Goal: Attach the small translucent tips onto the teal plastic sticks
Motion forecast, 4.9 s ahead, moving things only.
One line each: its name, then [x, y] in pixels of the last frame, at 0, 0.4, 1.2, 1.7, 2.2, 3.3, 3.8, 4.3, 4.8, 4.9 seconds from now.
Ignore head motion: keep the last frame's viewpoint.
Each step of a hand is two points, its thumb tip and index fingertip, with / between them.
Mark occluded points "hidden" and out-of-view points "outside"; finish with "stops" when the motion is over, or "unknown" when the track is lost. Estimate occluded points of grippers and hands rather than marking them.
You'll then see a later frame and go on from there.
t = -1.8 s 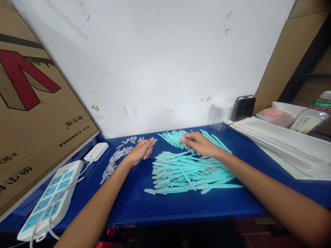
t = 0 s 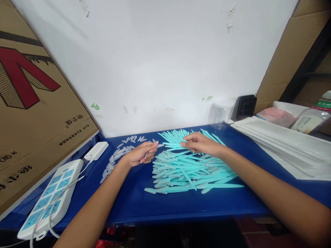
small translucent tip: [160, 145] [161, 146] [162, 148] [165, 151] hidden hidden hidden hidden hidden hidden
left hand: [158, 142]/[150, 153] [159, 142]/[152, 154] [161, 144]/[152, 155] [165, 147]/[157, 159] [157, 137]/[156, 147] [158, 140]/[156, 143] [158, 137]/[160, 146] [157, 139]/[159, 144] [156, 136]/[156, 146] [157, 139]/[157, 145]
right hand: [181, 145]/[193, 148] [181, 148]/[193, 149] [181, 150]/[191, 154] [180, 153]/[193, 156] [180, 142]/[193, 147] [181, 140]/[191, 146] stops

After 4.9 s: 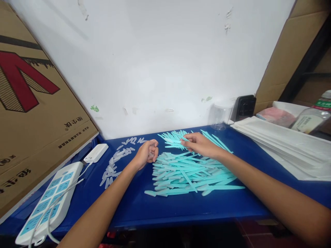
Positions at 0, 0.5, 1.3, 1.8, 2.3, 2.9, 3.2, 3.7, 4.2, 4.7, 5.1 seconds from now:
small translucent tip: hidden hidden [157, 142] [157, 140] [159, 141] [163, 143] [163, 143] hidden hidden hidden hidden
left hand: [157, 140]/[157, 147] [159, 139]/[155, 146] [157, 136]/[165, 140] [159, 137]/[157, 144] [161, 138]/[158, 144] [167, 143]/[172, 146] [168, 144]/[172, 147] [157, 141]/[160, 142] [160, 141]/[161, 138] stops
right hand: [181, 143]/[190, 148] [181, 141]/[188, 148] [180, 140]/[182, 144] [179, 142]/[183, 148] [178, 145]/[182, 151] [176, 147]/[181, 152] [177, 148]/[181, 152] [180, 140]/[186, 147] [180, 141]/[185, 147] [179, 142]/[185, 150] [178, 144]/[183, 150]

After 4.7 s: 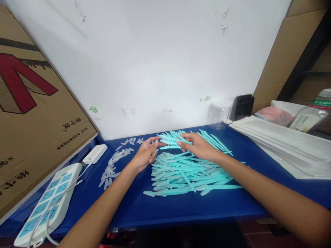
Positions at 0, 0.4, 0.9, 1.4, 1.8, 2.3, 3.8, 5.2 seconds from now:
left hand: [160, 141]/[161, 140] [162, 142]/[160, 138] [165, 142]/[164, 139] [167, 143]/[168, 141] [165, 141]/[167, 143] [164, 141]/[161, 150] [154, 144]/[154, 137] [152, 135]/[153, 139]
right hand: [178, 142]/[183, 150] [177, 145]/[181, 150] [174, 148]/[175, 151] [171, 151]/[172, 152] [173, 149]/[175, 151] [177, 141]/[180, 145] [179, 139]/[183, 144] [178, 143]/[181, 147]

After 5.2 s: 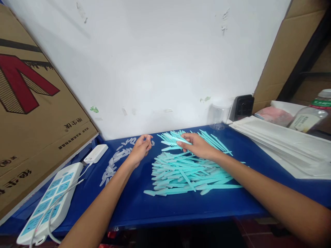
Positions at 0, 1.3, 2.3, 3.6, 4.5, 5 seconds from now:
bunch of teal plastic sticks: [174, 142] [174, 143] [175, 149] [176, 154] [171, 151] [171, 151]
small translucent tip: [151, 138] [156, 137] [162, 144] [169, 150] hidden hidden
left hand: [152, 135]/[153, 139] [157, 139]/[158, 141] [163, 145]/[163, 141] [168, 152]/[169, 150] [163, 144]/[171, 146] [168, 147]/[177, 145]
right hand: [178, 143]/[181, 146] [178, 145]/[182, 147] [177, 158]/[181, 160] [177, 161]/[185, 165] [174, 154]/[178, 163] [173, 156]/[174, 164]

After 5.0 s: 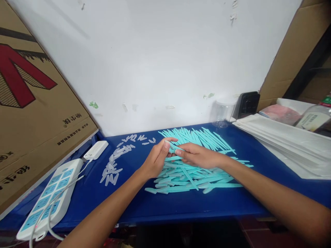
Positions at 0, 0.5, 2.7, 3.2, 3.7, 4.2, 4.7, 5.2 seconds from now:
small bunch of teal plastic sticks: hidden hidden hidden hidden hidden hidden [194, 139] [191, 130]
left hand: [170, 144]/[179, 142] [164, 142]/[171, 140] unknown
right hand: [176, 154]/[176, 162] [175, 152]/[180, 159] [218, 170]/[213, 157] [220, 156]/[216, 151] [191, 137]/[196, 139] [191, 140]/[193, 139] [192, 139]/[194, 140] [193, 131]/[195, 134]

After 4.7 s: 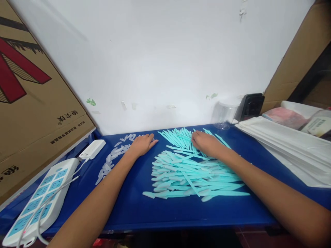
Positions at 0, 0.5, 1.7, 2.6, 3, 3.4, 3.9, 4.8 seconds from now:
small translucent tip: [153, 140] [153, 140] [153, 140] [156, 141] [161, 137] [162, 136] [161, 134] [168, 140]
small bunch of teal plastic sticks: [194, 141] [193, 132] [191, 131] [187, 133] [184, 135] [181, 136] [180, 137] [181, 142]
left hand: [158, 141]/[153, 141] [145, 129]/[146, 140] [145, 133]/[145, 138] [154, 141]/[152, 142] [159, 139]/[159, 143] [161, 139]/[161, 138] [158, 139]/[160, 136] [162, 145]/[168, 141]
right hand: [193, 140]/[194, 142] [195, 133]/[196, 136] [195, 131]/[195, 135] [192, 134]/[194, 138] [188, 135]/[191, 140] [186, 136]/[189, 141] [187, 138]/[190, 143] [185, 140]/[182, 142]

